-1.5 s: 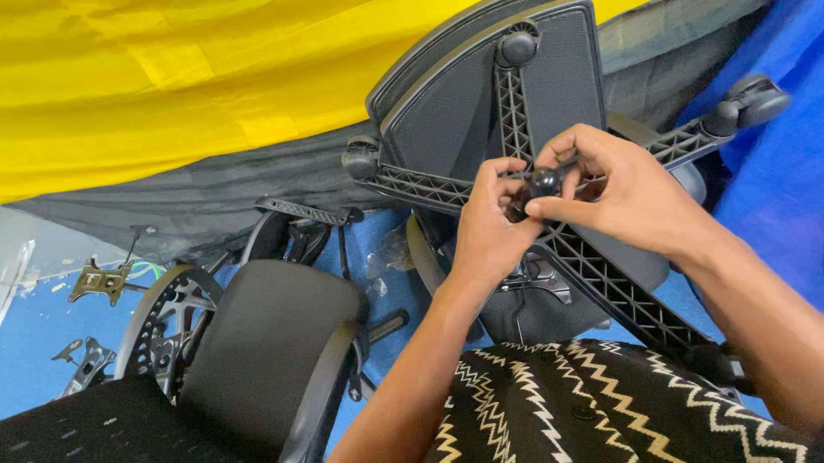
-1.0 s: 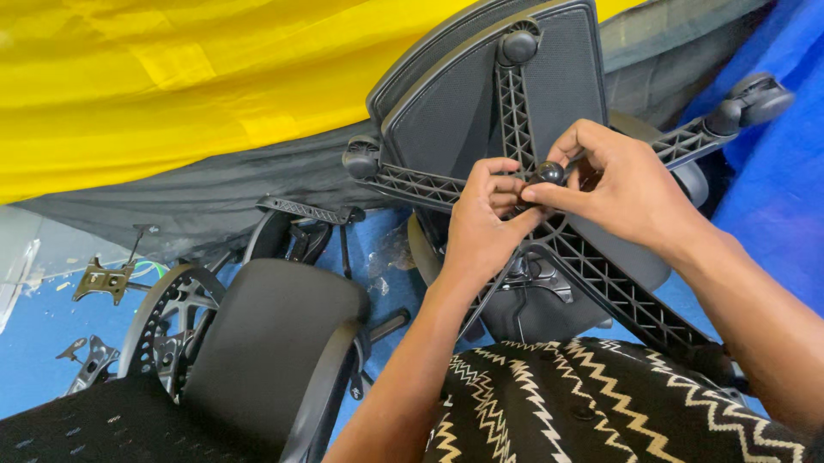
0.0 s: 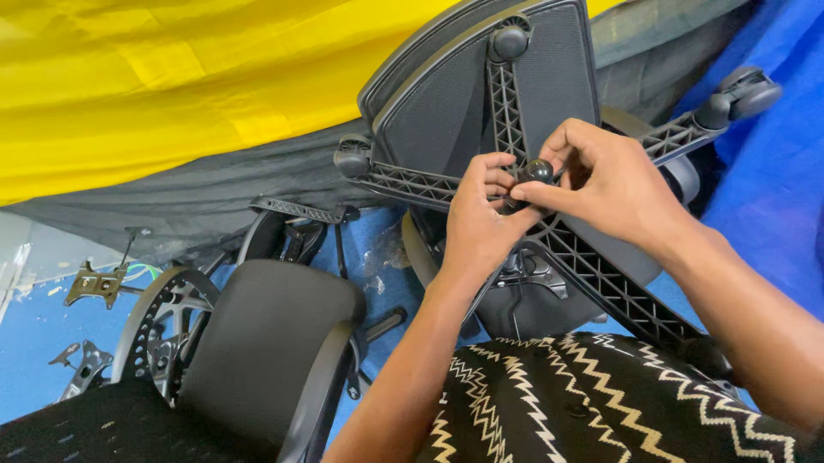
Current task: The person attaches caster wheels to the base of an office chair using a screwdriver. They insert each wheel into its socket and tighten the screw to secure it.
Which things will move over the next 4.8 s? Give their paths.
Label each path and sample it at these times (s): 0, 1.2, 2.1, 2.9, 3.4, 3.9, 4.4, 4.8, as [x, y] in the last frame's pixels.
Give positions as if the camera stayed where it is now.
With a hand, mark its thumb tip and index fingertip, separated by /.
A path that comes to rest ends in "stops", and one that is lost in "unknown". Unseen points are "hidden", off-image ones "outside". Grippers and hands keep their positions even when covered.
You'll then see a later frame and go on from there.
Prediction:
black-handled screwdriver: [534, 175] [539, 174] [534, 184] [538, 178] [534, 176] [523, 176] [514, 173] [524, 183]
left hand: [544, 214]/[508, 158] [545, 212]/[518, 161] [543, 221]/[525, 161] [524, 212]/[511, 163] [533, 208]/[514, 166] [530, 182]/[510, 153] [528, 177]/[523, 154] [518, 178]/[529, 154]
right hand: [530, 195]/[553, 166] [520, 188]/[557, 173] [537, 202]/[511, 179] [528, 203]/[520, 158] [536, 202]/[521, 156] [515, 211]/[513, 177] [513, 203]/[526, 189] [523, 214]/[505, 188]

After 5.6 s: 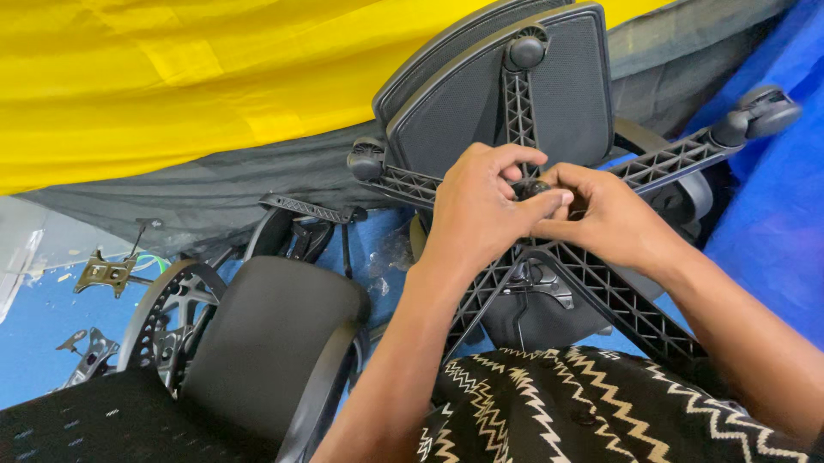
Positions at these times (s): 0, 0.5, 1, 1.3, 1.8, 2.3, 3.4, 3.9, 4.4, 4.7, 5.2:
black-handled screwdriver: [532, 192] [543, 190] [543, 199] [546, 194] [553, 186] [527, 205] [520, 207] [517, 204] [522, 194] [543, 186] [536, 195]
left hand: [555, 205]/[537, 167] [544, 189]/[556, 167] [542, 204]/[554, 173] [547, 200]/[556, 154] [532, 229]/[536, 186] [540, 240]/[530, 198] [528, 247]/[521, 205] [525, 243]/[514, 207] [535, 233]/[515, 194] [533, 223]/[523, 190] [537, 232]/[526, 196]
right hand: [533, 228]/[541, 210] [540, 221]/[535, 208] [540, 226]/[519, 201] [533, 232]/[531, 203] [531, 213]/[528, 189] [535, 223]/[514, 194] [527, 214]/[517, 193] [510, 221]/[524, 197] [530, 198]/[514, 172] [539, 205]/[535, 169] [533, 212]/[530, 177]

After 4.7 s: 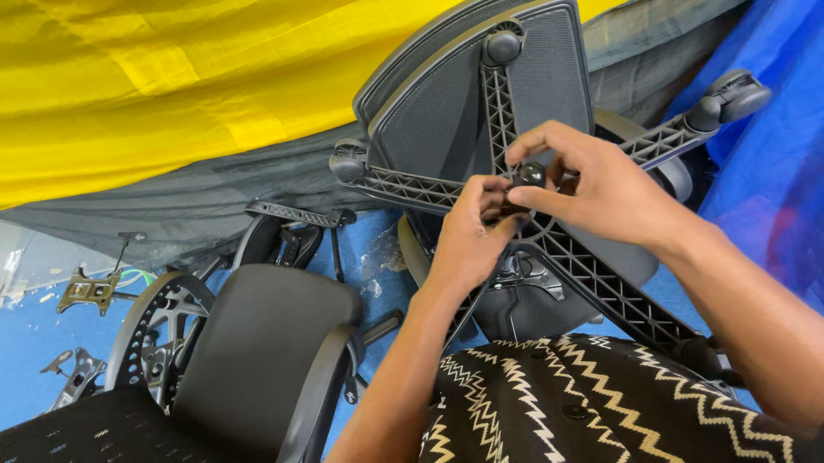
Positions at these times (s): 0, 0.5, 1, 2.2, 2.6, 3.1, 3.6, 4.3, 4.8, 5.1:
black-handled screwdriver: [527, 181] [520, 190] [516, 189] [558, 207] [580, 202] [613, 174] [598, 155] [585, 181] [585, 194] [605, 178]
black five-leg chair base with casters: [515, 215] [515, 215] [515, 215] [515, 215] [515, 215] [526, 191] [493, 144] [463, 161] [475, 155] [491, 135]
left hand: [519, 218]/[508, 186] [524, 227]/[511, 193] [523, 223]/[510, 182] [518, 250]/[524, 241] [532, 241]/[500, 209] [506, 285]/[492, 235] [432, 230]/[439, 175] [386, 203]/[408, 167] [398, 178]/[418, 151] [404, 140]/[405, 104]
right hand: [524, 200]/[518, 165] [518, 208]/[514, 174] [501, 206]/[506, 181] [582, 165]/[572, 164] [615, 198]/[629, 182] [651, 165]/[669, 145] [631, 150]/[651, 126] [606, 179]/[625, 159] [607, 192]/[622, 176] [625, 174]/[643, 158]

